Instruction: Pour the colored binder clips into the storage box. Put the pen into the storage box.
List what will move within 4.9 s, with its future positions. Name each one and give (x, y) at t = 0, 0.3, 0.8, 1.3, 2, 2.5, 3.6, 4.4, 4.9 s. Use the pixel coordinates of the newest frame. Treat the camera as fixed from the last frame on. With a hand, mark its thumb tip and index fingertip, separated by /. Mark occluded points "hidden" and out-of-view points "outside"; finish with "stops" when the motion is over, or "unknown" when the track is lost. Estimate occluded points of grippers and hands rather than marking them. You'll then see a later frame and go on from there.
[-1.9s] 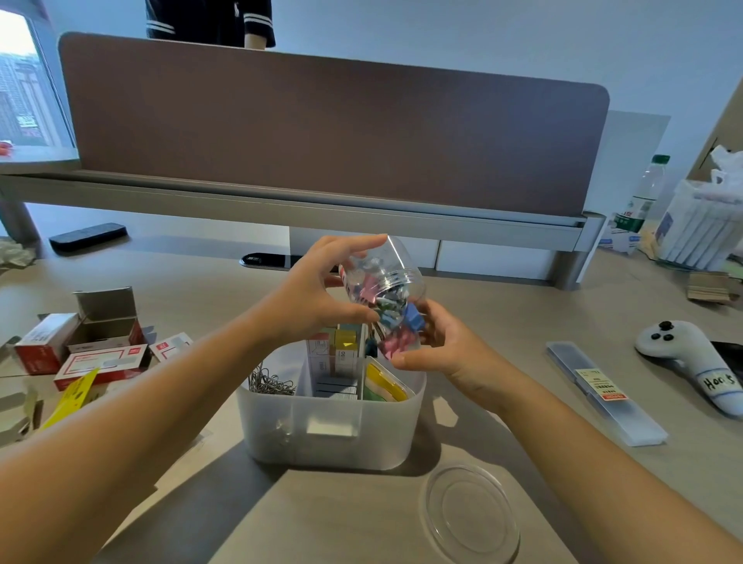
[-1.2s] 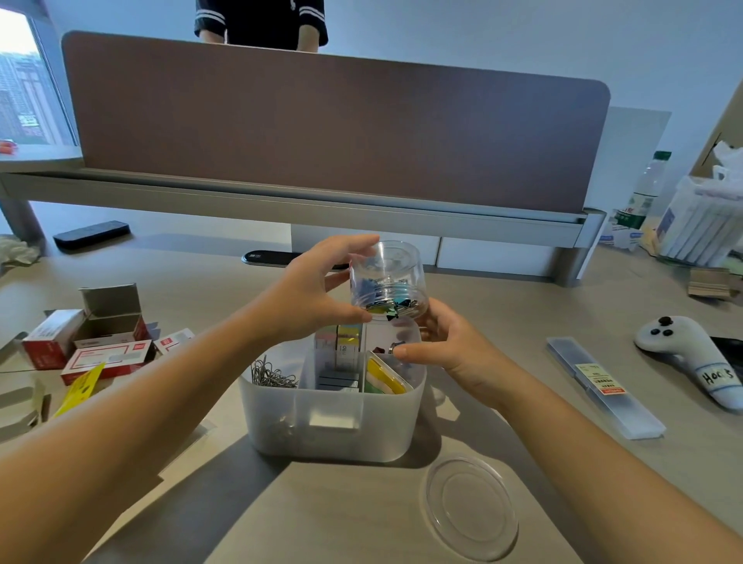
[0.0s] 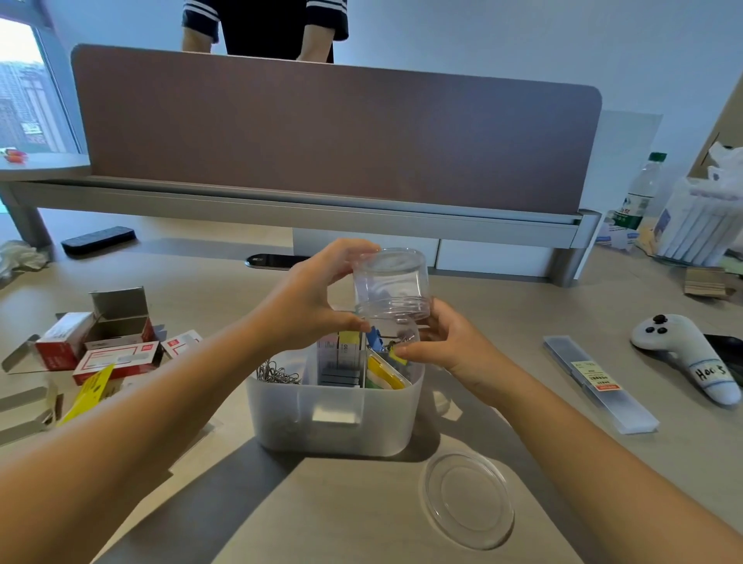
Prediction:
clear round plastic jar: (391, 285) (383, 277) (389, 391) outside outside outside outside stops
clear round plastic lid: (467, 498) (467, 498) (467, 498) (421, 529) (273, 534) (111, 449) (126, 436) stops
translucent plastic pen case: (599, 381) (599, 381) (599, 381) (599, 381) (599, 381) (599, 381) (599, 381) (562, 455) (504, 479)
left hand: (374, 320)/(382, 250) (375, 311)/(367, 238) (352, 303)/(362, 297) (241, 494)/(241, 479) outside/(100, 449) (24, 507)/outside (486, 519)/(463, 465) (490, 516)/(465, 432) (491, 526)/(457, 416)
right hand: (387, 340)/(393, 297) (387, 338)/(395, 298) (441, 374)/(438, 343) (402, 555)/(405, 495) outside/(264, 512) (84, 528)/(110, 435) (590, 464)/(590, 419) (651, 527)/(628, 472) (545, 527)/(523, 474)

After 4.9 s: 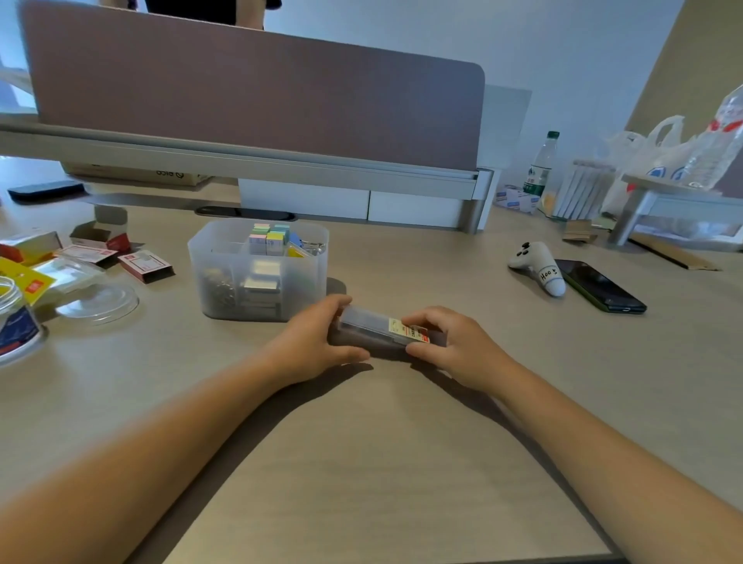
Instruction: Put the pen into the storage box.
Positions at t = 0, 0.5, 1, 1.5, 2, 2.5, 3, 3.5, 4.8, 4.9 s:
translucent plastic pen case: (387, 329) (321, 319) (306, 320) (301, 321) (301, 319) (315, 326) (326, 327) (314, 320) (321, 321) (321, 320)
bunch of black pens: hidden hidden hidden hidden hidden (309, 325) (316, 335) (315, 332) (322, 336) (322, 336)
left hand: (370, 346)/(354, 288) (321, 313)/(311, 298) (307, 322)/(294, 301) (307, 322)/(296, 304) (307, 328)/(297, 308) (298, 334)/(289, 288) (301, 342)/(289, 253) (302, 339)/(288, 259) (295, 345)/(291, 264) (295, 347)/(291, 264)
right hand: (402, 340)/(394, 317) (329, 336)/(331, 319) (322, 330)/(323, 332) (322, 330)/(327, 336) (316, 317)/(325, 331) (341, 314)/(338, 316) (351, 287)/(362, 306) (326, 351)/(335, 332) (338, 344)/(329, 328) (338, 347)/(328, 328)

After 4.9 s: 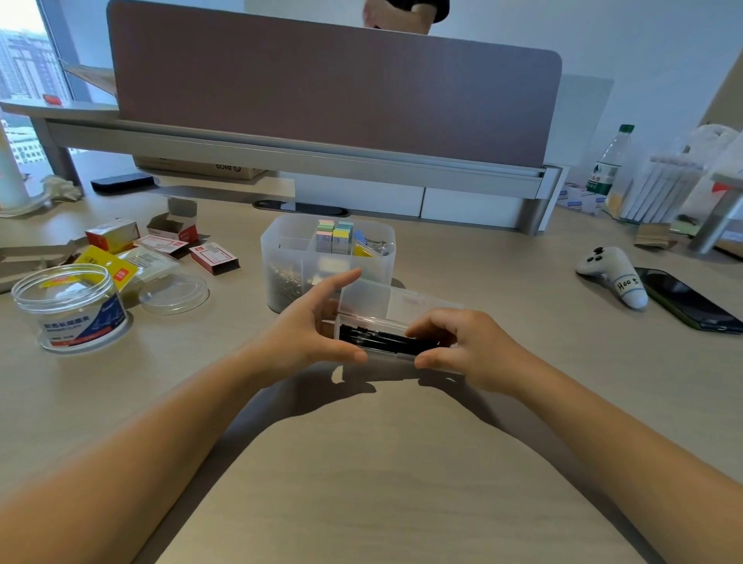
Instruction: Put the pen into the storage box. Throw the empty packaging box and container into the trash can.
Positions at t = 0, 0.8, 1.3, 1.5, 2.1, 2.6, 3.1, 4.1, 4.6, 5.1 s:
clear round plastic jar: (73, 307) (73, 307) (73, 307) (73, 307) (73, 307) (73, 307) (73, 307) (73, 307) (80, 308) outside
translucent plastic pen case: (395, 324) (397, 325) (399, 323) (393, 322) (288, 314) (200, 272) (223, 253) (81, 252) outside outside
bunch of black pens: (391, 340) (394, 333) (397, 325) (392, 323) (340, 215) (318, 155) (314, 173) (270, 217) stops
left hand: (365, 349)/(363, 264) (364, 350)/(363, 266) (364, 349)/(362, 265) (358, 338)/(358, 259) (220, 323)/(199, 293) (114, 266)/(76, 250) (160, 244)/(121, 232) outside outside unknown
right hand: (407, 352)/(396, 331) (398, 357)/(403, 352) (399, 356)/(400, 348) (393, 354)/(387, 352) (309, 229)/(322, 251) (300, 152)/(293, 183) (291, 195)/(296, 197) (173, 249)/(174, 221) (14, 321)/(78, 252) outside

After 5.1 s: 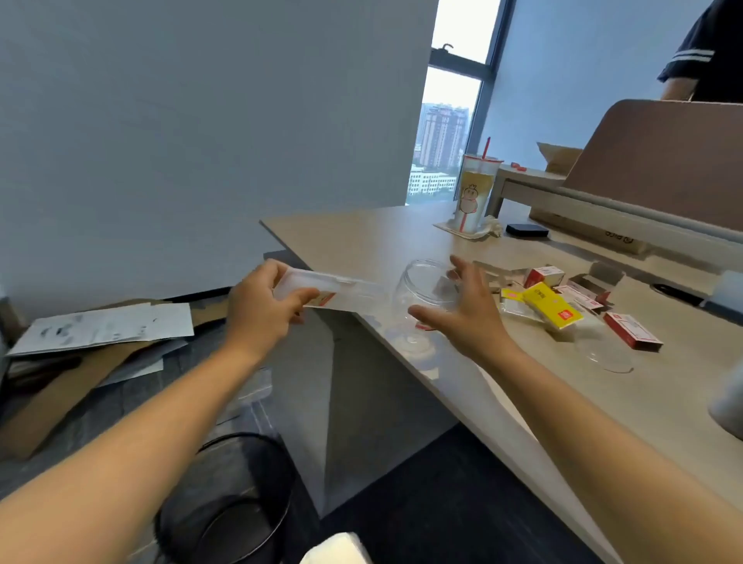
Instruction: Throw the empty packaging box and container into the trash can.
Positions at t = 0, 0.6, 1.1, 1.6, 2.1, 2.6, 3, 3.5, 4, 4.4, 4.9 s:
clear round plastic jar: (423, 300) (284, 394) (264, 488) (246, 515) stops
translucent plastic pen case: (329, 291) (176, 398) (208, 502) (217, 551) stops
yellow and clear packaging wrappers: (541, 306) (541, 306) (541, 306) (541, 306) (541, 306) (541, 306) (546, 314) (537, 300) (532, 320) (537, 325) (538, 316)
left hand: (314, 281)/(297, 277) (159, 390)/(144, 380) (192, 464)/(185, 448) (180, 425)/(174, 410) (270, 315)/(266, 290) (490, 323)/(487, 295) (559, 334)/(562, 279) (558, 309)/(537, 265) (557, 339)/(553, 288) (555, 337)/(547, 298) (543, 323)/(525, 312)
right hand: (405, 305)/(444, 250) (237, 414)/(266, 353) (230, 464)/(243, 419) (237, 412)/(246, 394) (324, 321)/(329, 294) (582, 351)/(595, 326) (584, 344)/(609, 316) (598, 347)/(622, 319) (592, 346)/(613, 323) (590, 344)/(610, 322) (589, 342)/(606, 318)

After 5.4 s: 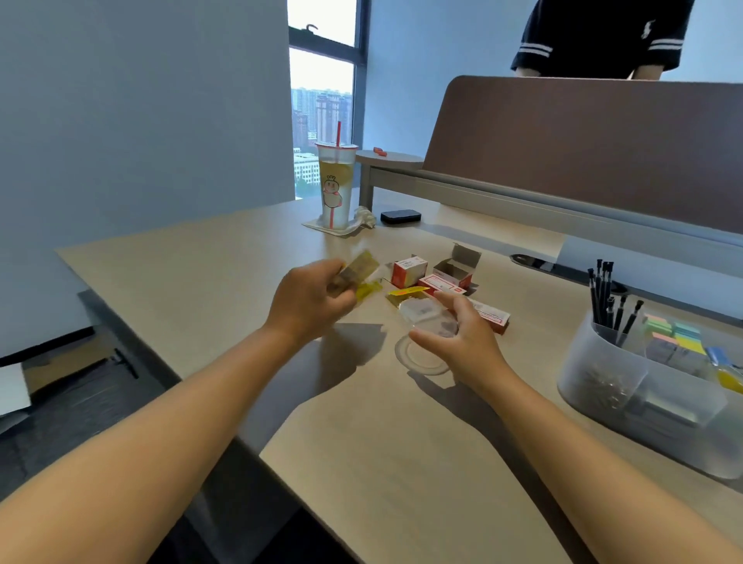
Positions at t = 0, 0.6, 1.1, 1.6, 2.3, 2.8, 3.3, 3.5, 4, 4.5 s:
clear round plastic lid: (427, 317) outside outside hidden hidden hidden hidden hidden hidden hidden
yellow and clear packaging wrappers: (360, 274) outside outside outside stops
yellow and clear barcode wrapper: (406, 297) (406, 297) (406, 297) (406, 297) (406, 297) (406, 297) (420, 306) (418, 307) (380, 303) (381, 308)
flat red and white box: (489, 315) (489, 315) (489, 315) (489, 315) (489, 315) (489, 315) (475, 313) (476, 308) (442, 289) (441, 295)
flat red and white box: (443, 286) (443, 286) (443, 286) (443, 286) (443, 286) (443, 286) (443, 286) (443, 286) (427, 288) (426, 282)
left hand: (360, 283)/(343, 289) outside outside outside outside (330, 330)/(329, 301) (437, 320)/(412, 278) (434, 320)/(407, 280) (394, 316)/(374, 268) (387, 307)/(375, 268)
right hand: (404, 329)/(427, 287) outside outside/(46, 540) outside (44, 402)/(59, 366) (411, 341)/(414, 311) (469, 317)/(481, 299) (467, 309)/(481, 291) (431, 297)/(449, 276) (430, 303)/(444, 279)

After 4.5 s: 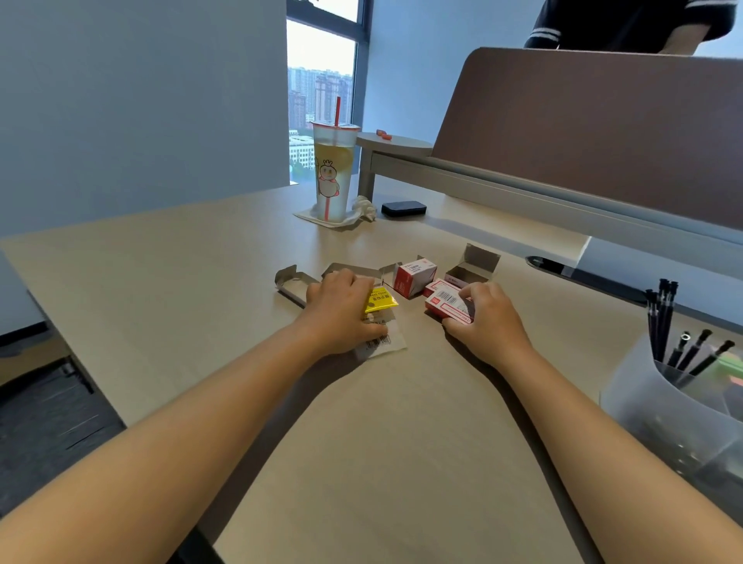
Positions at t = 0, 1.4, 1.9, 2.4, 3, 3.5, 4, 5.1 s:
yellow and clear barcode wrapper: (382, 319) (335, 345) outside outside outside outside hidden hidden
flat red and white box: (450, 303) (420, 314) (34, 403) outside outside outside hidden hidden
flat red and white box: (437, 291) (392, 326) outside outside hidden hidden hidden hidden
shallow gray cardboard tray: (296, 286) (296, 286) (296, 286) (296, 286) (296, 286) (296, 286) (296, 286) (272, 272)
shallow gray cardboard tray: (354, 270) (354, 270) (354, 270) (354, 270) (354, 270) (354, 270) (354, 270) (343, 281)
left hand: (391, 322)/(376, 273) (335, 326)/(333, 305) outside outside outside outside (201, 352)/(202, 302) (300, 285)/(258, 255)
right hand: (440, 316)/(457, 287) (405, 340)/(425, 298) outside outside outside outside (288, 354)/(293, 320) (334, 292)/(352, 255)

